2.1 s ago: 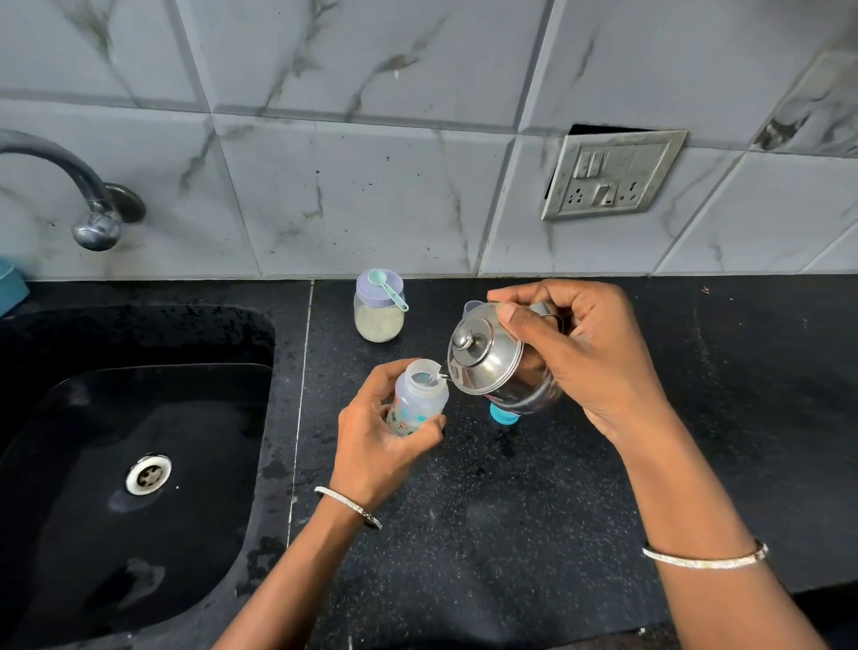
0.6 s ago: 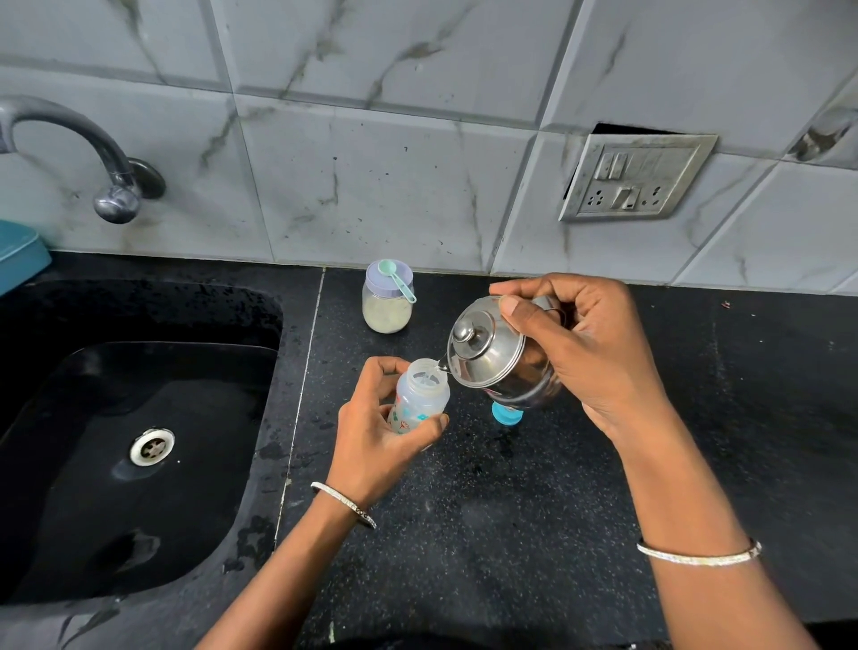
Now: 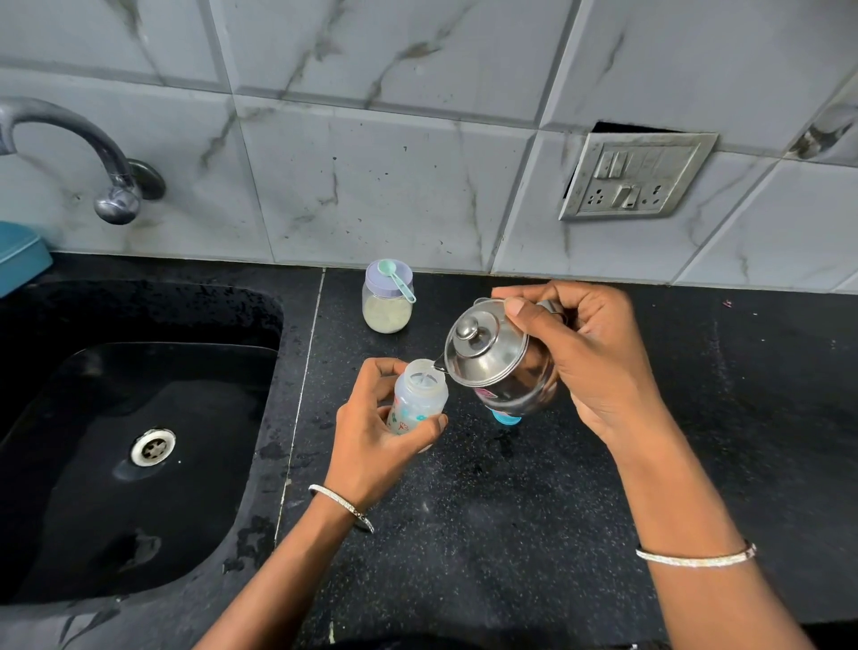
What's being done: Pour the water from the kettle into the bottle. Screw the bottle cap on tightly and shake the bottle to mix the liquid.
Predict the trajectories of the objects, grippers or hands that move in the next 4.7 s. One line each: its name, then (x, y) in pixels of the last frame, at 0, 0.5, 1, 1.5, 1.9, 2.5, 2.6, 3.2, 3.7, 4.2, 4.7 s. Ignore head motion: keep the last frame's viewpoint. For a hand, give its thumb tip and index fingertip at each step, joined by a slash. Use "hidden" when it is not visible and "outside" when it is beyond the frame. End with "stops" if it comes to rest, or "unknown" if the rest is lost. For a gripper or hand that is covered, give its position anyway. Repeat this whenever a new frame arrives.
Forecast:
small steel kettle: (505, 357) (521, 352) (559, 322) (539, 303) stops
translucent baby bottle: (418, 398) (406, 386) (405, 339) (404, 341) (406, 345) (405, 363) (406, 366) (431, 399) (440, 421) (439, 422) (438, 414)
blue screw cap with nipple: (507, 417) (507, 417) (507, 417) (507, 417) (507, 417) (506, 412) (506, 412) (467, 369) (470, 393) (467, 394) (464, 387)
left hand: (447, 419)/(415, 374) (435, 400)/(399, 361) (432, 351)/(399, 320) (430, 352)/(396, 325) (433, 357)/(397, 329) (434, 377)/(399, 344) (433, 380)/(400, 347) (465, 417)/(431, 375) (485, 437)/(455, 389) (480, 435)/(454, 389) (473, 426)/(452, 381)
right hand: (510, 307)/(504, 297) (561, 319)/(561, 315) (588, 311)/(590, 300) (562, 297)/(562, 283) (568, 295)/(561, 304) (488, 410)/(508, 387) (489, 420)/(509, 384) (466, 394)/(463, 339) (445, 413)/(474, 378) (446, 406)/(486, 389) (449, 416)/(475, 374)

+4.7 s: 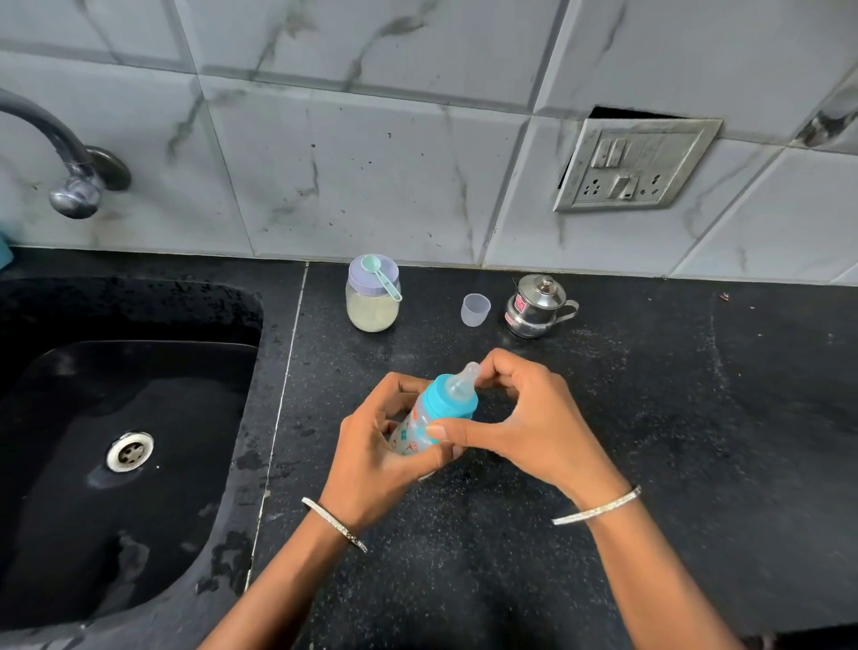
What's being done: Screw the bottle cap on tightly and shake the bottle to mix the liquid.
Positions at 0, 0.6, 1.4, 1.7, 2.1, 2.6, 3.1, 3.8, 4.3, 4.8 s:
translucent baby bottle: (421, 429) (429, 446) (420, 425) (423, 439) (428, 461) (423, 439) (426, 456) (427, 440) (366, 411) (366, 407)
blue screw cap with nipple: (450, 395) (457, 403) (454, 382) (445, 387) (443, 396) (448, 389) (450, 396) (450, 381) (375, 357) (373, 349)
clear plastic bottle cover: (475, 310) (475, 310) (475, 310) (475, 310) (475, 310) (475, 310) (475, 310) (475, 310) (474, 307) (451, 320)
left hand: (459, 442)/(437, 392) (470, 456)/(447, 399) (444, 434)/(424, 376) (452, 445)/(446, 393) (442, 454)/(449, 425) (463, 439)/(430, 390) (443, 451)/(449, 415) (457, 433)/(443, 398) (392, 401)/(370, 372) (388, 390)/(369, 362)
right hand: (432, 432)/(461, 385) (435, 430)/(448, 386) (426, 392)/(435, 375) (451, 414)/(443, 352) (443, 420)/(416, 382) (434, 399)/(425, 374) (427, 418)/(434, 382) (415, 389)/(443, 388) (477, 321)/(477, 289) (438, 292)/(442, 312)

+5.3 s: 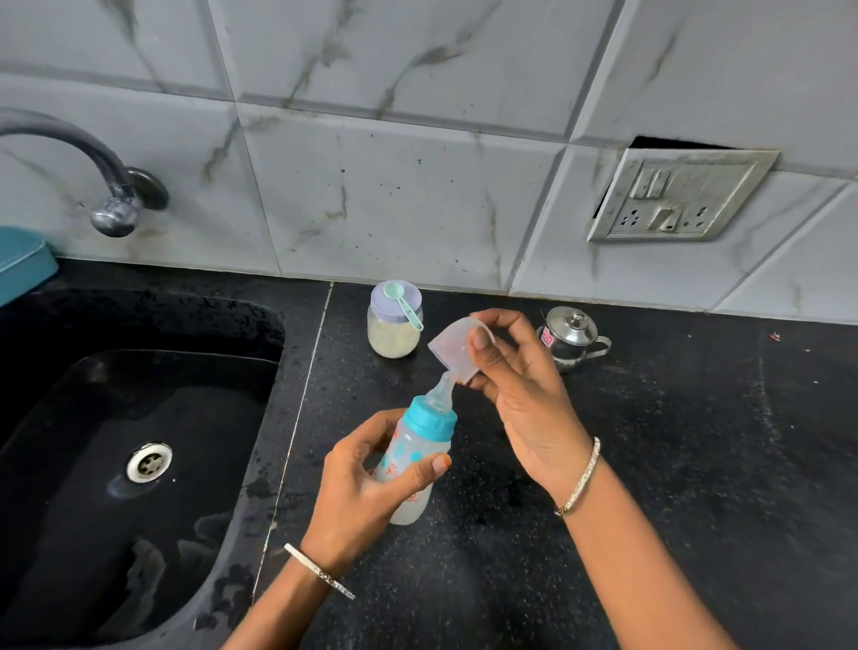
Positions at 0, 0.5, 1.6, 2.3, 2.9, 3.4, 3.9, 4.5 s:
translucent baby bottle: (410, 476) (412, 488) (399, 470) (426, 503) (495, 448) (496, 464) (495, 476) (501, 436)
blue screw cap with nipple: (432, 415) (435, 420) (420, 404) (443, 439) (541, 405) (534, 405) (513, 417) (543, 389)
clear plastic bottle cover: (460, 347) (447, 393) (436, 382) (449, 418) (556, 393) (547, 388) (520, 397) (559, 373)
left hand: (445, 457)/(429, 419) (445, 466)/(436, 426) (443, 441)/(410, 415) (414, 419)/(420, 462) (406, 457)/(386, 426) (404, 456)/(386, 415) stops
right hand: (475, 340)/(471, 325) (442, 393)/(448, 369) (432, 408)/(444, 346) (408, 541)/(459, 378) (473, 477)/(553, 362) (474, 498)/(541, 363) (471, 490)/(516, 375) (478, 455)/(560, 346)

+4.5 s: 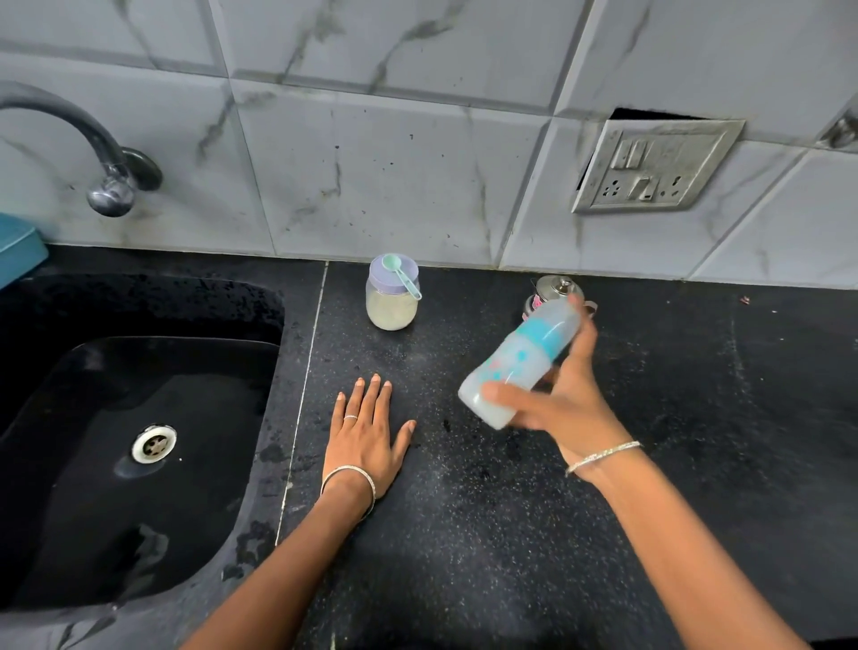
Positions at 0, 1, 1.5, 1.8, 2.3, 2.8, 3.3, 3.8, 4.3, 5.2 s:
translucent baby bottle: (504, 382) (528, 371) (492, 434) (497, 434) (517, 397) (490, 458) (520, 398) (507, 461) (503, 447) (520, 418)
blue screw cap with nipple: (542, 336) (579, 336) (510, 378) (524, 378) (564, 358) (518, 398) (575, 366) (533, 397) (537, 384) (566, 373)
clear plastic bottle cover: (555, 322) (598, 327) (516, 361) (533, 359) (580, 345) (530, 378) (592, 358) (544, 377) (550, 365) (584, 359)
right hand: (484, 399)/(555, 297) (512, 370)/(593, 309) (474, 429)/(523, 337) (482, 442)/(544, 325) (504, 395)/(574, 321) (482, 458)/(550, 341) (507, 410)/(573, 329) (495, 466)/(536, 347) (497, 455)/(546, 341) (506, 426)/(571, 330)

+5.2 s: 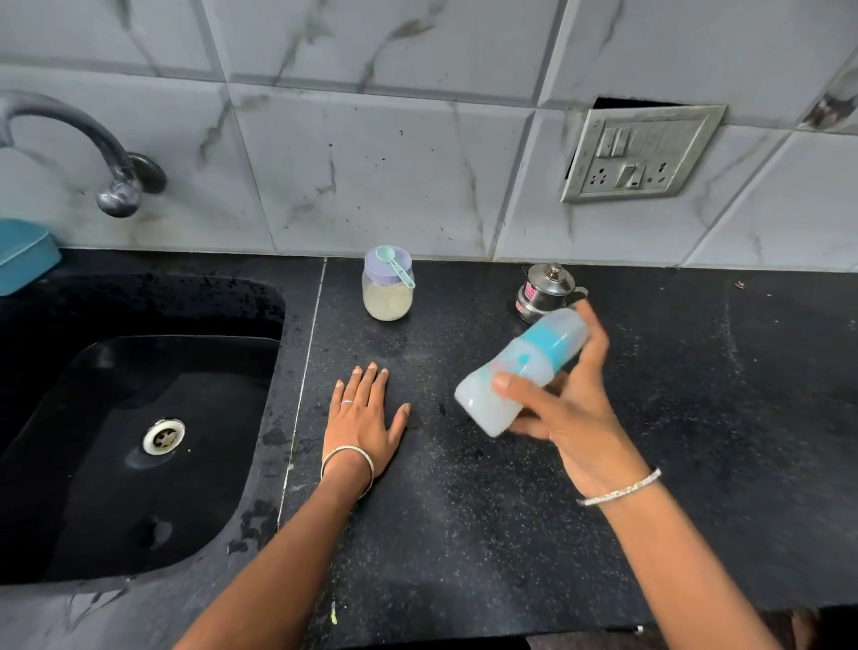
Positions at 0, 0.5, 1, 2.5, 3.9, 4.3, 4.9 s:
translucent baby bottle: (503, 389) (508, 410) (496, 384) (509, 384) (486, 416) (484, 421) (481, 422)
blue screw cap with nipple: (546, 344) (522, 347) (535, 332) (547, 338) (514, 359) (505, 362) (501, 363)
clear plastic bottle cover: (562, 331) (527, 329) (550, 316) (560, 324) (524, 342) (514, 342) (510, 344)
right hand: (489, 396)/(551, 305) (500, 398)/(533, 297) (490, 382)/(537, 292) (506, 369)/(559, 300) (479, 403)/(513, 312) (474, 403)/(506, 318) (474, 403)/(506, 323)

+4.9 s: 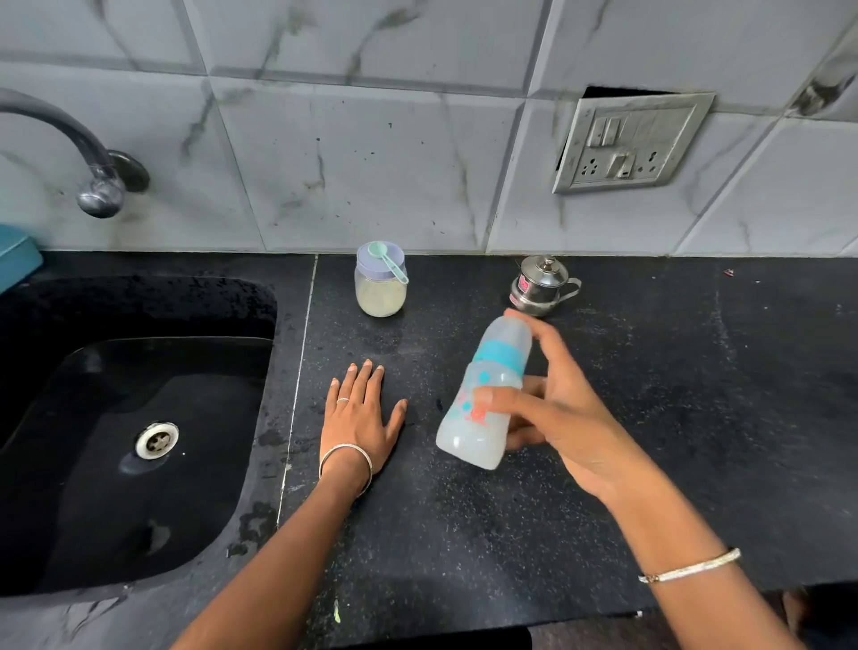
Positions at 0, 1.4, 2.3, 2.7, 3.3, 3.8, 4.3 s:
translucent baby bottle: (480, 417) (510, 353) (491, 365) (494, 358) (497, 355) (475, 413) (483, 393)
blue screw cap with nipple: (499, 357) (561, 314) (529, 316) (537, 312) (540, 319) (495, 355) (512, 339)
clear plastic bottle cover: (507, 338) (580, 302) (543, 302) (552, 298) (556, 308) (503, 335) (525, 321)
right hand: (473, 398)/(503, 317) (519, 346)/(559, 288) (502, 359)/(526, 294) (506, 352)/(530, 291) (508, 345)/(535, 298) (477, 390)/(499, 317) (490, 374)/(518, 312)

